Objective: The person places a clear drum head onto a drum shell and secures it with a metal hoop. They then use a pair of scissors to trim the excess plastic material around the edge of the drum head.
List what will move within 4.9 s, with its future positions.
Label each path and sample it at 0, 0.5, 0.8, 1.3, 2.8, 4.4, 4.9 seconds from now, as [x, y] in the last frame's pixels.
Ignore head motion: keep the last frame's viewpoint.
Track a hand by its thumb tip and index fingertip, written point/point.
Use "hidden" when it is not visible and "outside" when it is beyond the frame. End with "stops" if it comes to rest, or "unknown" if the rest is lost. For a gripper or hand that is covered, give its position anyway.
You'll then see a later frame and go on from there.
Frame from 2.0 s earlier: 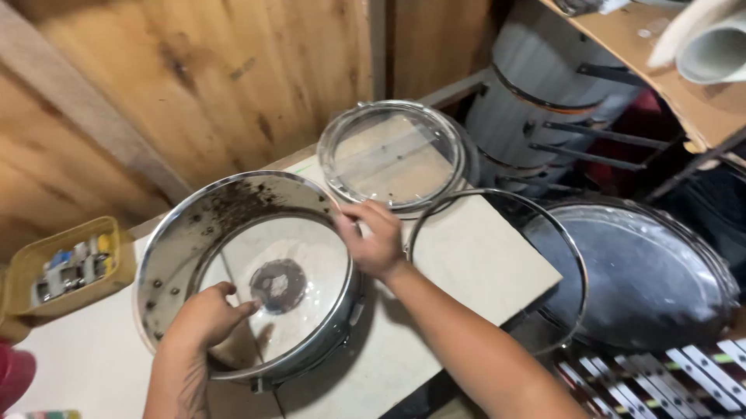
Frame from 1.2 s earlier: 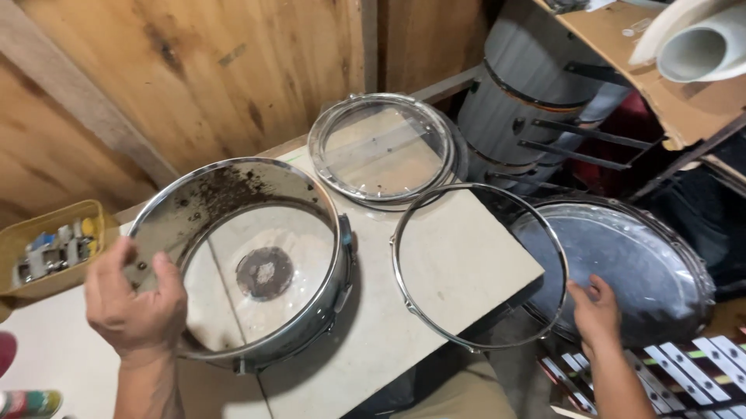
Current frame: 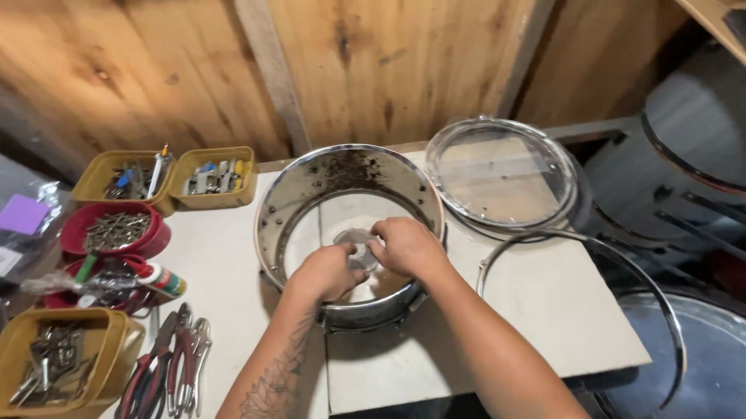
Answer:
left hand: [366, 274]/[355, 254] [380, 297]/[363, 266] [366, 292]/[348, 269] [365, 285]/[350, 268] [143, 222]/[72, 244] [42, 266]/[111, 205] [224, 245]/[220, 228]
right hand: [372, 241]/[373, 236] [375, 228]/[374, 223] [375, 229]/[372, 223] [374, 229]/[373, 225] [375, 230]/[377, 231] [381, 226]/[380, 228] [385, 227]/[379, 224]

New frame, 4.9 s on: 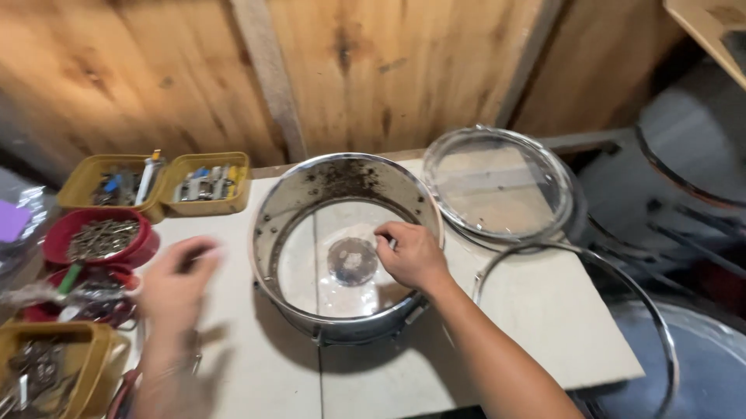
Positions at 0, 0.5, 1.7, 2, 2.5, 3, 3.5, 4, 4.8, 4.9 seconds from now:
clear drum head with snare wires: [497, 184] [497, 184] [503, 156] [488, 181] [489, 183] [493, 184] [504, 167] [556, 134] [375, 248] [374, 250]
chrome drum hoop: [575, 340] [575, 340] [575, 340] [575, 340] [586, 332] [584, 343] [691, 359] [566, 302] [553, 296] [553, 296]
left hand: [215, 254]/[211, 237] [364, 265]/[356, 244] [371, 268]/[362, 251] [367, 268]/[364, 247] [365, 252]/[358, 231] [498, 239]/[498, 224] [508, 191]/[504, 188] [536, 146]/[535, 146] [346, 325]/[353, 310] [329, 335]/[341, 309]
right hand: [380, 236]/[374, 233] [475, 254]/[473, 248] [483, 176]/[485, 170] [478, 231]/[477, 222] [497, 252]/[546, 234] [520, 272]/[513, 273] [560, 349]/[559, 331] [500, 357]/[492, 341] [493, 303]/[495, 279] [478, 290]/[485, 257]

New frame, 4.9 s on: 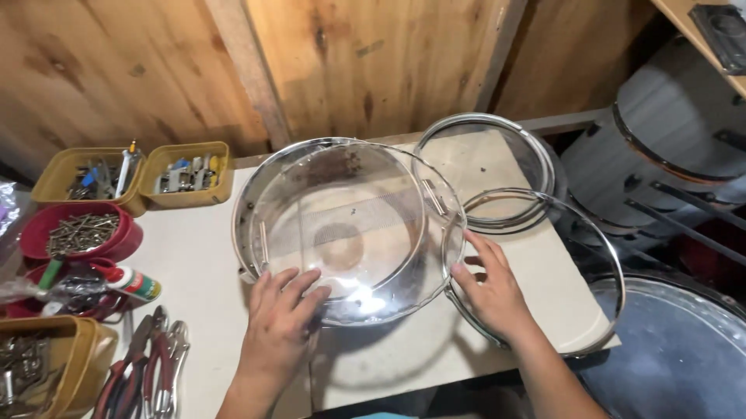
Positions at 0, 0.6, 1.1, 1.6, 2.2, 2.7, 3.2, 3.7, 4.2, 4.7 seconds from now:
clear drum head with snare wires: [356, 230] [348, 236] [349, 234] [350, 236] [354, 235] [378, 201] [723, 197] [626, 265] [609, 228] [622, 230]
left hand: [314, 315]/[325, 289] [332, 337]/[328, 313] [306, 327]/[331, 319] [319, 321]/[326, 323] [299, 330]/[291, 313] [326, 226]/[331, 221] [537, 191]/[528, 186] [530, 226]/[526, 229] [479, 203]/[479, 206] [492, 211]/[466, 202]
right hand: [459, 267]/[466, 235] [405, 317]/[393, 298] [410, 310]/[395, 305] [410, 316]/[396, 311] [405, 317]/[395, 311] [439, 272]/[438, 268] [711, 201]/outside [606, 209]/[601, 177] outside outside

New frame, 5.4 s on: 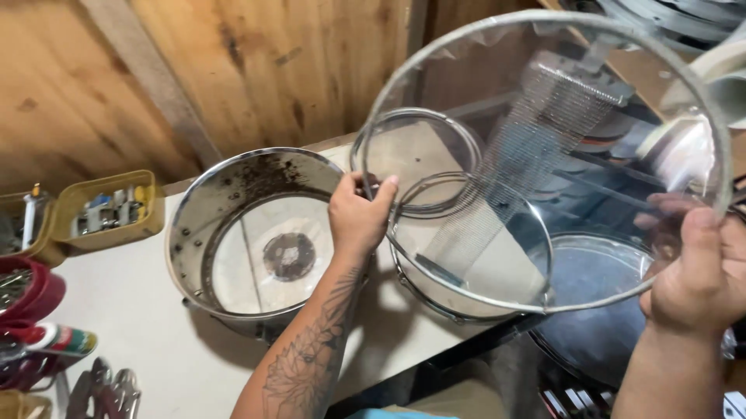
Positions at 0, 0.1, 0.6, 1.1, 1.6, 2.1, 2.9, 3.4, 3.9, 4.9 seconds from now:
clear drum head with snare wires: [545, 163] [524, 148] [274, 264] [270, 248] [264, 239] [261, 233] [260, 236] [270, 233] [271, 232] [379, 205]
left hand: [391, 180]/[375, 183] [366, 173]/[338, 160] [135, 268]/[138, 251] [147, 271]/[135, 269] [153, 274]/[138, 274] [279, 327]/[287, 314] [302, 334]/[272, 318] [180, 238]/[157, 246] [158, 241]/[157, 242] [245, 259]/[214, 240]
right hand: [696, 214]/[669, 209] [673, 222]/[641, 214] [390, 260]/[376, 258] [374, 244]/[363, 233] [363, 267]/[360, 248] [337, 300]/[323, 291] [333, 309]/[329, 286] [351, 277]/[359, 281] [345, 273]/[352, 280] [424, 335]/[453, 268]

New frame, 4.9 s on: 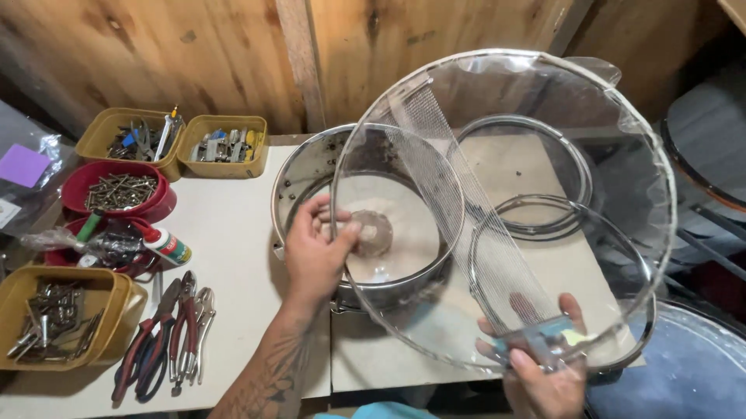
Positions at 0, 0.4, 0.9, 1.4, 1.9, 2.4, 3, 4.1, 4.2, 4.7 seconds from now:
clear drum head with snare wires: [504, 212] [512, 245] [488, 257] [475, 285] [479, 282] [481, 307] [510, 261] [525, 285] [526, 288] [510, 305]
left hand: [354, 226]/[329, 199] [348, 217]/[348, 206] [340, 229]/[346, 214] [349, 229]/[343, 205] [343, 238]/[347, 218] [356, 226]/[361, 224] [367, 230]/[354, 211] [381, 227]/[367, 206] [371, 224]/[369, 216] [404, 236]/[384, 205]
right hand: [514, 359]/[563, 301] [555, 375]/[564, 327] [554, 380]/[579, 314] [572, 351]/[548, 337] [580, 368]/[594, 317] [591, 366]/[597, 319] [583, 356]/[600, 317] [688, 343]/[657, 321] [686, 352]/[679, 320] [670, 364]/[678, 316]

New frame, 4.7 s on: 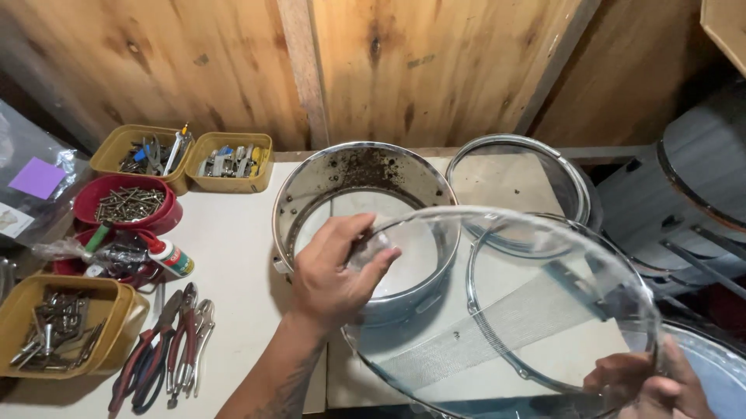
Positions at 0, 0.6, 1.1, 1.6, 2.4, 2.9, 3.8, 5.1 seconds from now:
clear drum head with snare wires: [499, 320] [485, 331] [479, 346] [454, 274] [399, 225] [400, 226] [401, 225] [392, 230]
left hand: [392, 251]/[373, 222] [379, 251]/[381, 249] [394, 249]/[394, 254] [278, 233]/[277, 225] [218, 329]/[175, 318] [204, 343]/[161, 336] [146, 382]/[117, 391] [132, 387]/[120, 380]
right hand: [660, 381]/[667, 332] [644, 374]/[644, 326] [622, 362]/[620, 324] [594, 291]/[587, 273] [484, 266]/[479, 263] [483, 279]/[474, 266] [490, 294]/[470, 281] [466, 340]/[459, 324]

